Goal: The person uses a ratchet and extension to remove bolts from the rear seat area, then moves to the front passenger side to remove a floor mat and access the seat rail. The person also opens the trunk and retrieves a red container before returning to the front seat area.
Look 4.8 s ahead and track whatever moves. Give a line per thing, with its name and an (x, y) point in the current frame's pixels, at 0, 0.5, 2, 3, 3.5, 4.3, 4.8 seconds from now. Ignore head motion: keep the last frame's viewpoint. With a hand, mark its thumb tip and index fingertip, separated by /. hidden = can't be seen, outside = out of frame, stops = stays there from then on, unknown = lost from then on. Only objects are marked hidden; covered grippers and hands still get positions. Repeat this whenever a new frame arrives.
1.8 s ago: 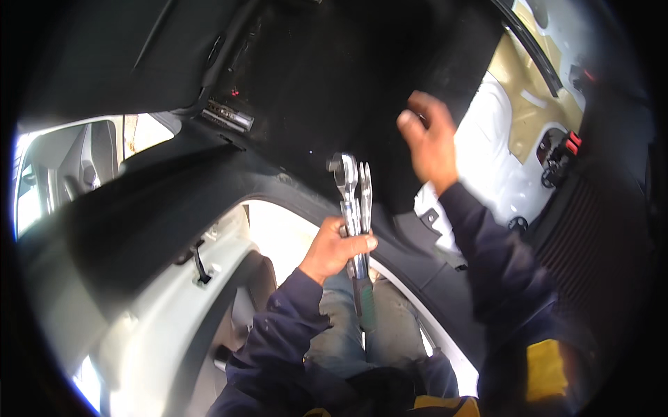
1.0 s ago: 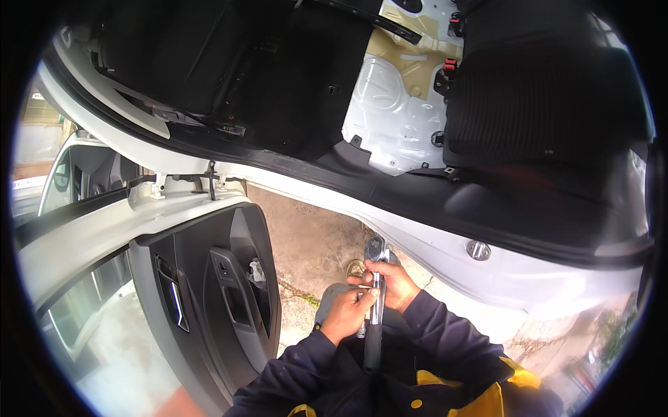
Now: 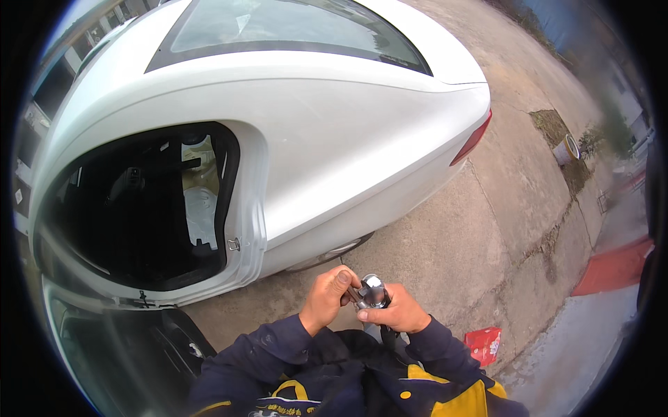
chrome ratchet with green grip, bunched with extension and pry tool: (380, 310) (537, 190) (490, 56) (432, 32) (426, 31) (421, 31) (408, 35)
small metal bolt: (355, 296) (478, 197) (417, 68) outside outside hidden hidden
white trunk lid: (444, 47) (444, 47) (369, 63) outside outside outside outside
left hand: (343, 268)/(355, 287) (482, 180)/(486, 184) (409, 62)/(402, 64) outside outside (347, 59)/(343, 73) unknown
right hand: (360, 315)/(362, 302) (537, 183)/(531, 179) (486, 56)/(487, 57) (427, 31)/(428, 32) (421, 32)/(422, 32) (420, 33)/(421, 33) (407, 38)/(408, 38)

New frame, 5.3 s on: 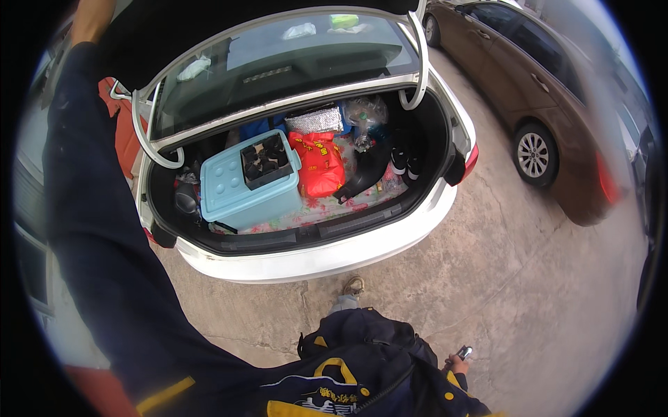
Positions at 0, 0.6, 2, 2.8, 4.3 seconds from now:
chrome ratchet with green grip, bunched with extension and pry tool: (459, 359) (446, 362) (104, 220) (117, 146) (128, 251)
white trunk lid: (219, 16) (253, 133) (154, 182) (154, 182) hidden
right hand: (451, 356)/(452, 358) (437, 364)/(439, 365) (101, 226)/(106, 223) (112, 149)/(117, 149) (135, 247)/(137, 248)

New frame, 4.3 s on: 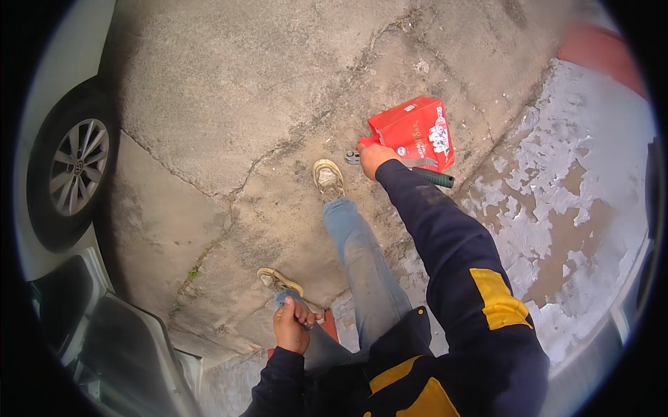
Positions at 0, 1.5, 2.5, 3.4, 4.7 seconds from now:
chrome ratchet with green grip, bunched with extension and pry tool: (402, 168) (57, 310) (53, 268) (101, 239) (102, 348)
red gift bag: (413, 133) (63, 318) (30, 215) stops
white rear car door: (130, 354) (130, 354) (112, 407) (58, 323) (58, 323)
left hand: (283, 295)/(294, 315) outside outside outside/(183, 412) (112, 349)/(113, 341)

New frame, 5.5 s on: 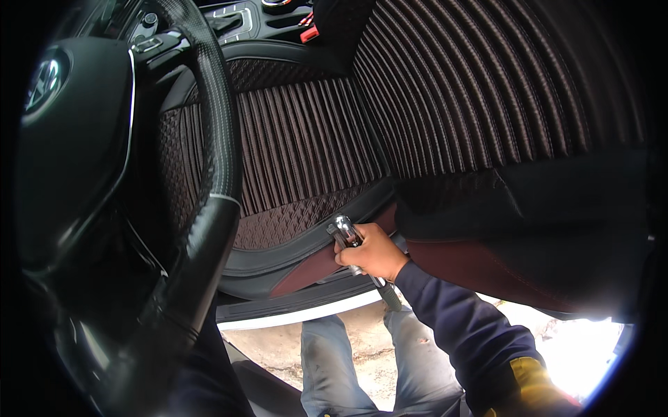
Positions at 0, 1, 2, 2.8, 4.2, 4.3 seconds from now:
chrome ratchet with green grip, bunched with extension and pry tool: (362, 257) (362, 250) (374, 257) (289, 309) (302, 324) (302, 320)
driver's seat with ribbed dark cover: (292, 151) (288, 154) (276, 166) (309, 143) (349, 194) (349, 194)
left hand: (153, 215)/(176, 211) (152, 178)/(172, 178) (173, 140)/(192, 137) (194, 217)/(169, 181) (227, 283)/(224, 273) (225, 267)/(220, 255)
right hand: (337, 258)/(340, 253) (340, 257)/(344, 254) (362, 223)/(363, 229) (268, 263)/(278, 268) (302, 339)/(308, 331) (303, 331)/(310, 324)

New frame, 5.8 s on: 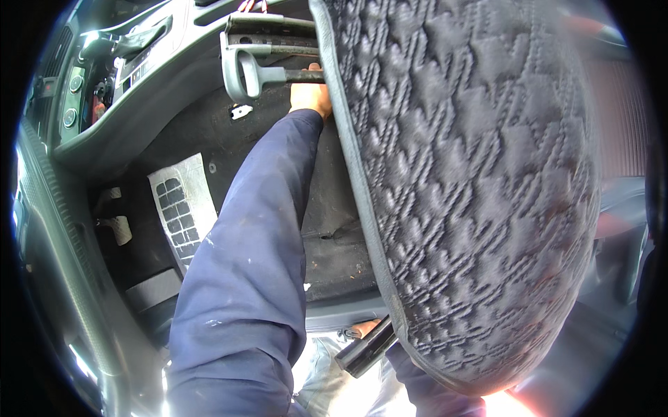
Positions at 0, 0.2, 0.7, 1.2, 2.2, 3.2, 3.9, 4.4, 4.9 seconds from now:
chrome ratchet with green grip, bunched with extension and pry tool: (350, 334) (351, 333) (373, 317) (458, 349) (560, 368) (626, 276) hidden hidden hidden
red lighter: hidden (314, 81) (273, 345) outside (597, 329) hidden hidden hidden hidden
left hand: (330, 83)/(327, 74) (310, 100)/(310, 84) (286, 345)/(276, 334) outside (604, 332)/(607, 316) unknown
right hand: (353, 338)/(354, 334) (357, 337)/(358, 333) (364, 322)/(365, 319) (440, 351)/(443, 348) (561, 365)/(559, 365) (626, 275)/(624, 279) (644, 207)/(643, 208) unknown

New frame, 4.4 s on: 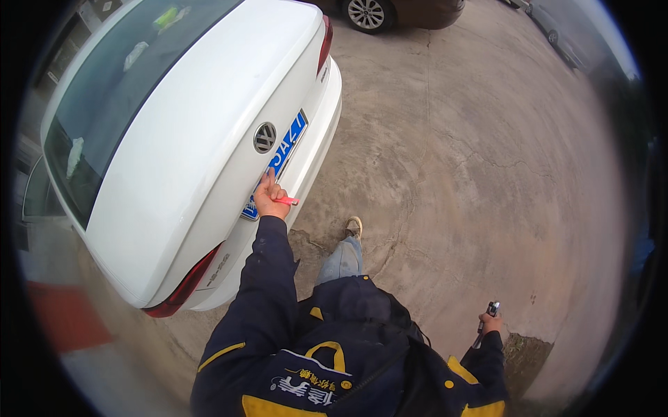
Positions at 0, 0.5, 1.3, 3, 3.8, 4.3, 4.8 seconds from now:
chrome ratchet with green grip, bunched with extension and pry tool: (486, 323) (497, 233) (462, 165) (419, 171) (440, 179) (363, 184) hidden
white trunk lid: (219, 130) (216, 165) (104, 74) (102, 44) (94, 58) (194, 159) (194, 159)
red lighter: (286, 201) (288, 185) (217, 93) (202, 130) (202, 130) hidden hidden
left hand: (264, 177)/(265, 172) (267, 170)/(268, 173) (170, 20)/(166, 14) unknown
right hand: (482, 315)/(484, 317) (489, 230)/(492, 231) (455, 167)/(459, 165) (411, 171)/(416, 169) (439, 188)/(445, 186) (366, 194)/(371, 189) (256, 320)/(260, 312)

